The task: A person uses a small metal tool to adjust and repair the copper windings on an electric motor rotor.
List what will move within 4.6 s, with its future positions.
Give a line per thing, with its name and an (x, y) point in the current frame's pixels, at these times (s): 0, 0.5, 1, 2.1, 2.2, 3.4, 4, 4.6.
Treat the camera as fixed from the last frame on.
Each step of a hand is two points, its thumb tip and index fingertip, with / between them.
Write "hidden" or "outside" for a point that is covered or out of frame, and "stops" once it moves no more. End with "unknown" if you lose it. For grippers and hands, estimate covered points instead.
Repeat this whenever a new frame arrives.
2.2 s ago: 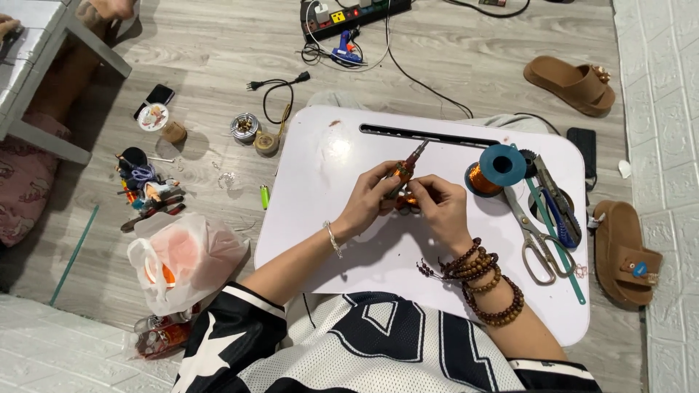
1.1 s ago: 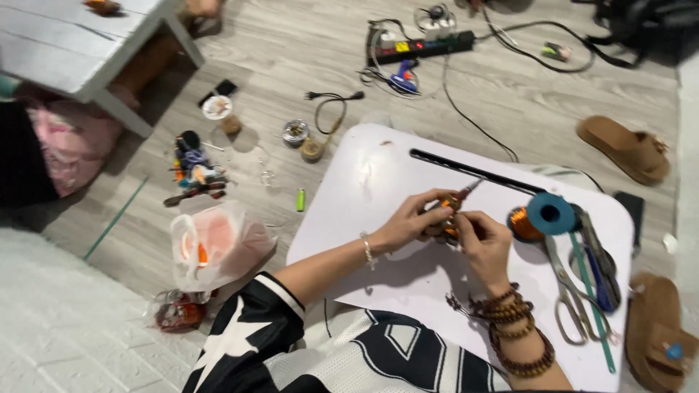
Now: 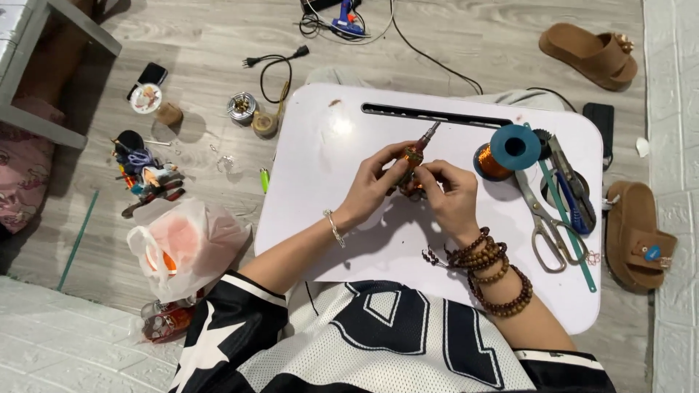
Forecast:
motor rotor with copper windings: (411, 158) (408, 157) (406, 158) (407, 158) (406, 154) (397, 150) (388, 143) (382, 142)
left hand: (407, 159)/(418, 141) (403, 163)/(412, 145) (396, 154)/(412, 140) (394, 158)/(411, 142) (392, 156)/(408, 140) (400, 163)/(390, 122) (392, 162)/(390, 120) (390, 162)/(382, 118)
right hand: (412, 166)/(410, 177) (414, 168)/(412, 180) (416, 166)/(412, 179) (419, 167)/(415, 180) (422, 168)/(417, 182) (437, 181)/(436, 185) (449, 178)/(448, 185) (446, 176)/(450, 177)

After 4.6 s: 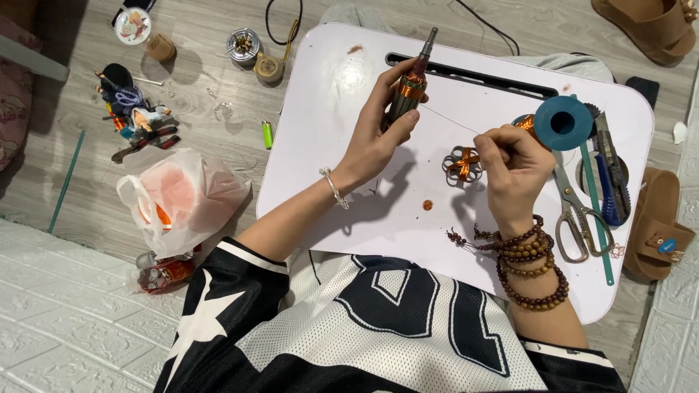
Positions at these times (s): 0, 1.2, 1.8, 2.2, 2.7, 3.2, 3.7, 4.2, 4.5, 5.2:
motor rotor with copper windings: (410, 91) (414, 104) (408, 93) (410, 96) (411, 87) (397, 83) (422, 106) (412, 96) stops
thin copper wire strand: (452, 121) (452, 127) (451, 127) (451, 127) (465, 120) (454, 126) (443, 137) (431, 150) (441, 138) (438, 129)
left hand: (416, 117)/(413, 59) (403, 111)/(423, 79) (397, 102)/(408, 65) (403, 112)/(412, 66) (408, 108)/(409, 56) (407, 105)/(399, 53) (430, 119)/(430, 78) (423, 108)/(416, 61) (423, 111)/(414, 62) (397, 99)/(416, 70)
right hand: (478, 139)/(482, 140) (482, 137)/(483, 140) (484, 143)/(485, 150) (482, 140)/(484, 144) (508, 137)/(510, 140) (502, 147)/(502, 146) (434, 167)/(429, 146) (450, 159)/(447, 164) (468, 150)/(460, 155) (465, 143)/(458, 145)

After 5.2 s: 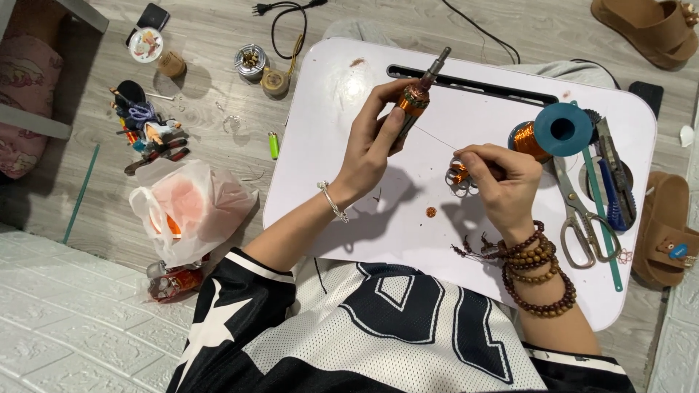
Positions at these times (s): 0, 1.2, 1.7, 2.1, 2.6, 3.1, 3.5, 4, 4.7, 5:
motor rotor with copper windings: (412, 105) (421, 127) (425, 130) (427, 131) (427, 130) (423, 129) (422, 127) (427, 137) stops
left hand: (396, 111)/(414, 83) (409, 129)/(427, 108) (411, 131)/(434, 118) (409, 128)/(438, 112) (409, 129)/(435, 113) (414, 134)/(439, 117) (415, 136)/(434, 110) (417, 135)/(446, 128) (422, 137)/(446, 116) (421, 135)/(445, 122)
right hand: (465, 152)/(459, 154) (476, 140)/(466, 142) (467, 142)/(458, 144) (472, 139)/(463, 140) (475, 136)/(464, 140) (461, 139)/(448, 142) (430, 153)/(436, 129) (435, 149)/(431, 159) (443, 144)/(437, 153) (441, 145)/(436, 156)

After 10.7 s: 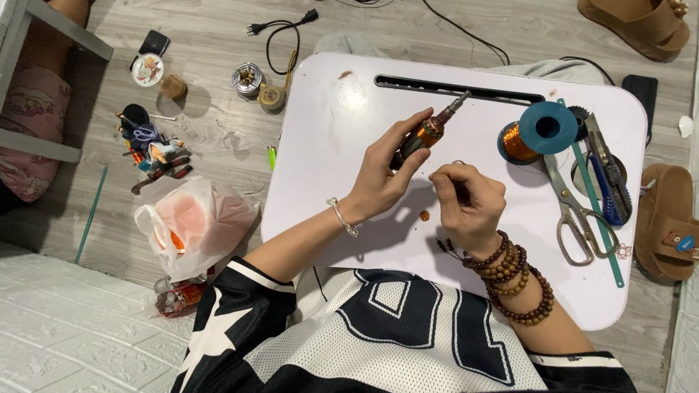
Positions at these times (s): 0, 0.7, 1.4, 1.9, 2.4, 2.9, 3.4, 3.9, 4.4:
motor rotor with copper windings: (426, 133) (422, 134) (412, 127) (404, 127) (407, 122) (403, 121) (404, 127) (414, 140) (413, 136)
thin copper wire strand: (426, 171) (422, 175) (420, 170) (422, 160) (444, 147) (450, 141) (445, 142) (442, 148) (439, 147)
left hand: (426, 149)/(430, 110) (430, 148)/(423, 108) (421, 143)/(415, 104) (418, 139)/(411, 98) (394, 132)/(408, 93) (398, 131)/(404, 91) (392, 130)/(408, 102) (403, 140)/(427, 118) (411, 138)/(434, 125)
right hand: (435, 167)/(430, 179) (426, 180)/(423, 189) (432, 182)/(426, 191) (447, 178)/(442, 188) (476, 159)/(467, 167) (492, 146)/(481, 157) (480, 143)/(470, 151) (465, 143)/(457, 152) (458, 139)/(449, 149)

